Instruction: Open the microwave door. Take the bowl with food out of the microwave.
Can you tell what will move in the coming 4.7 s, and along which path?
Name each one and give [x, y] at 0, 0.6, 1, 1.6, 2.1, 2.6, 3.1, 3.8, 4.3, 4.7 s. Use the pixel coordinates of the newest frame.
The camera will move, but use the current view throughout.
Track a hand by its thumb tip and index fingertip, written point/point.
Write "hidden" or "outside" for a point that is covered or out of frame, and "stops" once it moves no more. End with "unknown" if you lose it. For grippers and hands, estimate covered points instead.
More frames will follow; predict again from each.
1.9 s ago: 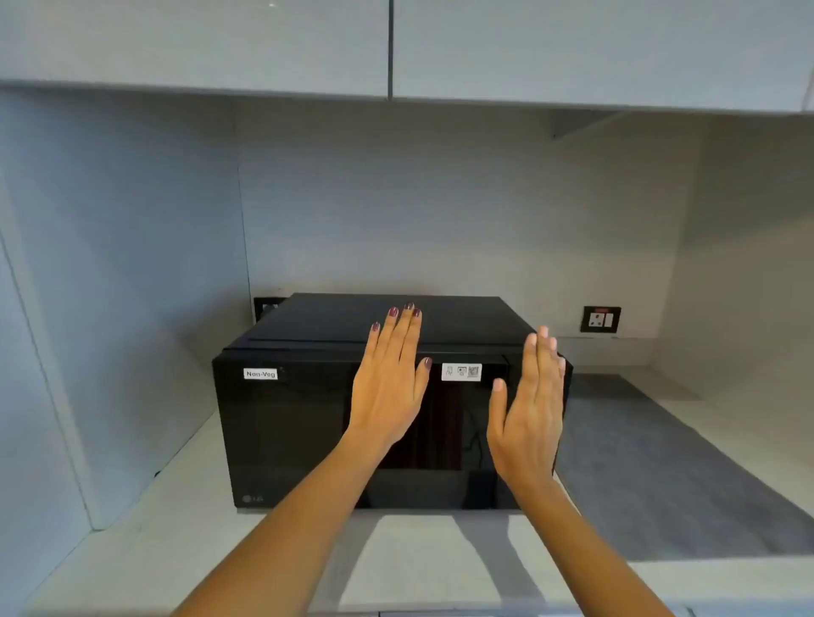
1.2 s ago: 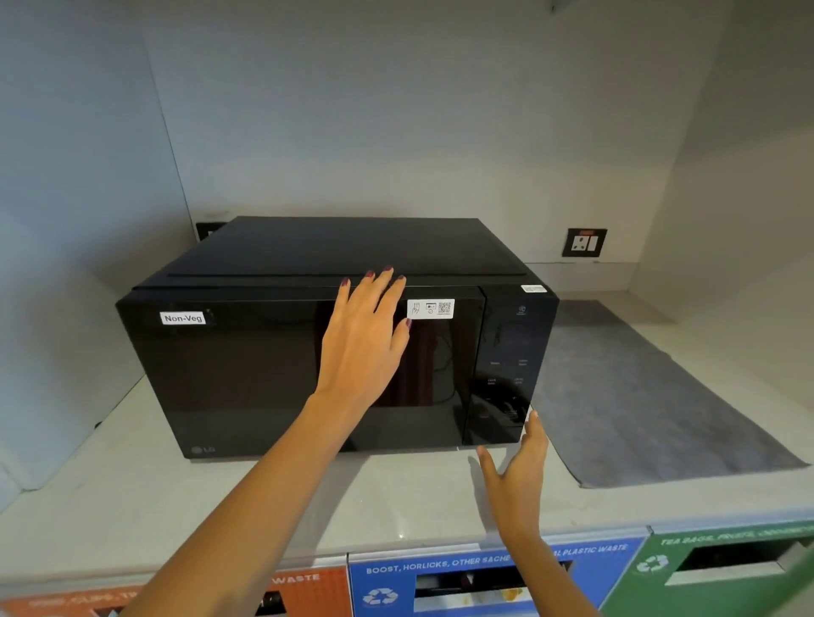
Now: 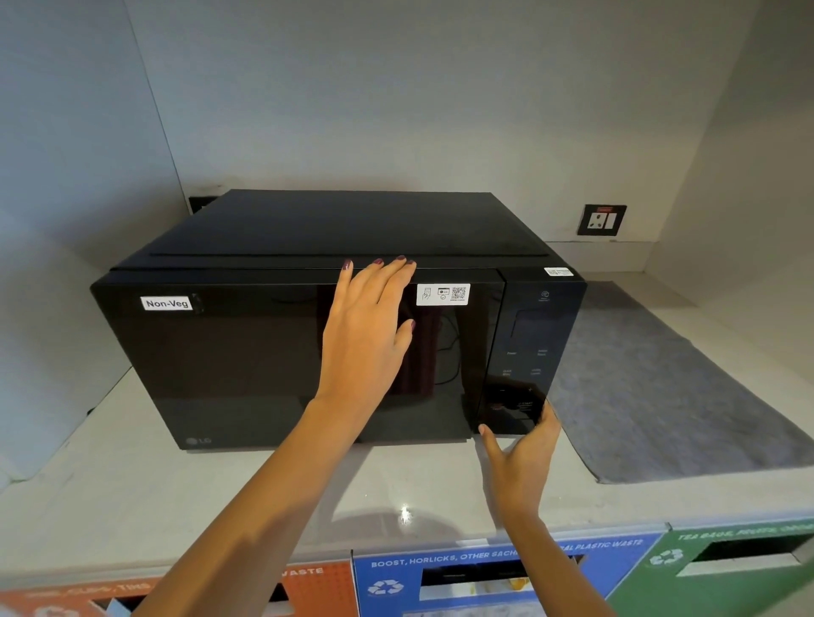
black microwave door: [308, 366] [309, 374] [310, 398] [257, 503] [115, 541] [91, 540] [44, 473] stops
left hand: [410, 315]/[407, 260] [413, 333]/[410, 273] [414, 328]/[408, 306] [240, 489]/[217, 511] outside outside outside [272, 478]/[189, 432] [309, 377]/[282, 341] [318, 342]/[291, 308]
right hand: [483, 418]/[541, 400] [486, 420]/[538, 401] [529, 379]/[531, 367] [254, 413]/[232, 378] outside outside [59, 513]/[43, 442] [340, 439]/[333, 412] [359, 367]/[371, 333] [347, 345]/[362, 306]

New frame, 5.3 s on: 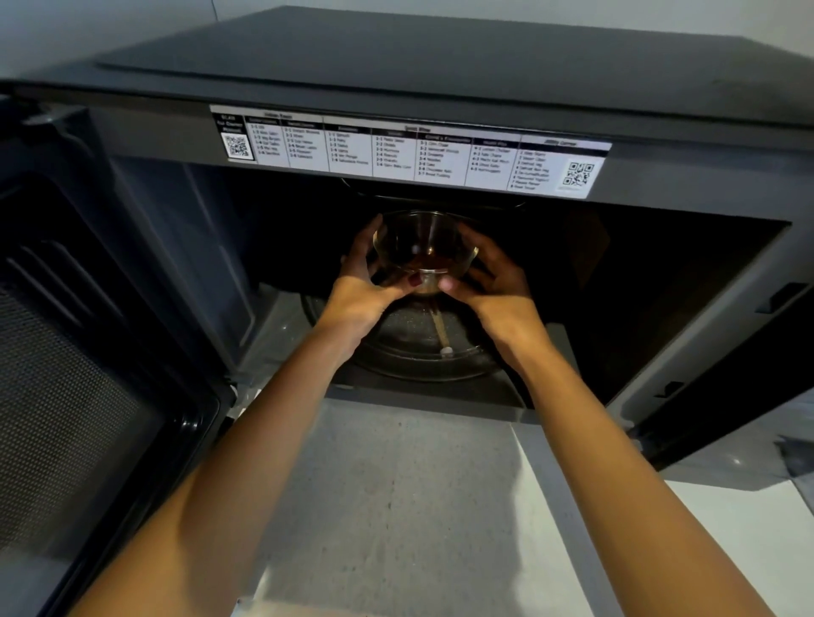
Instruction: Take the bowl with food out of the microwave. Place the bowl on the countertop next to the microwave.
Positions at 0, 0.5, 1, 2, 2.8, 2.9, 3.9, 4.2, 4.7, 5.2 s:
glass bowl with yellow food: [425, 252] [437, 262] [463, 300] outside outside outside outside outside stops
left hand: [420, 284]/[381, 219] [429, 293]/[393, 225] [450, 343]/[407, 253] outside/[792, 467] outside outside outside outside outside outside
right hand: [438, 287]/[458, 231] [447, 296]/[472, 239] [472, 348]/[501, 281] outside outside outside outside outside outside outside

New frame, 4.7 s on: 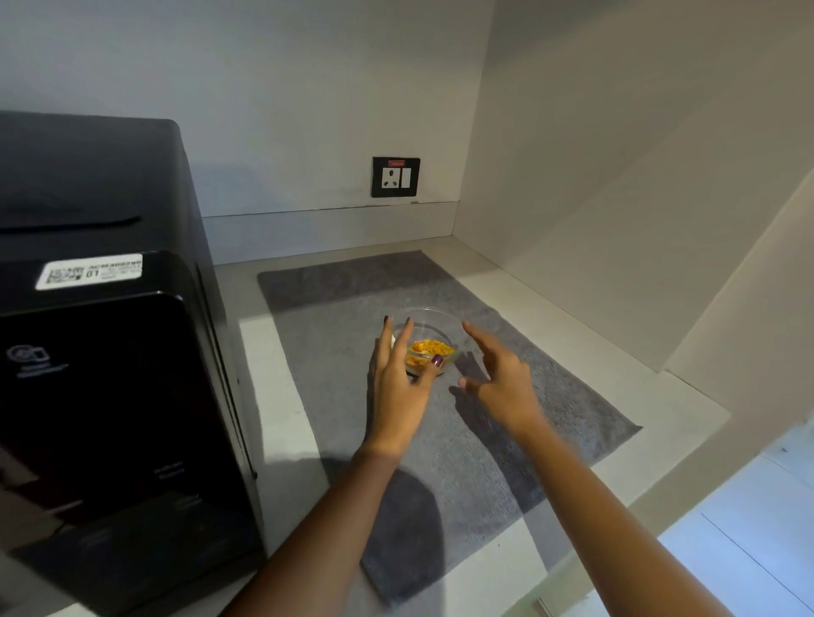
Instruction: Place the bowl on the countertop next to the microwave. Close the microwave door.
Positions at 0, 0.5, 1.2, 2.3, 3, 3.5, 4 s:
left hand: [437, 361]/[409, 317] [448, 420]/[440, 366] unknown
right hand: [462, 385]/[467, 323] [480, 432]/[472, 400] unknown

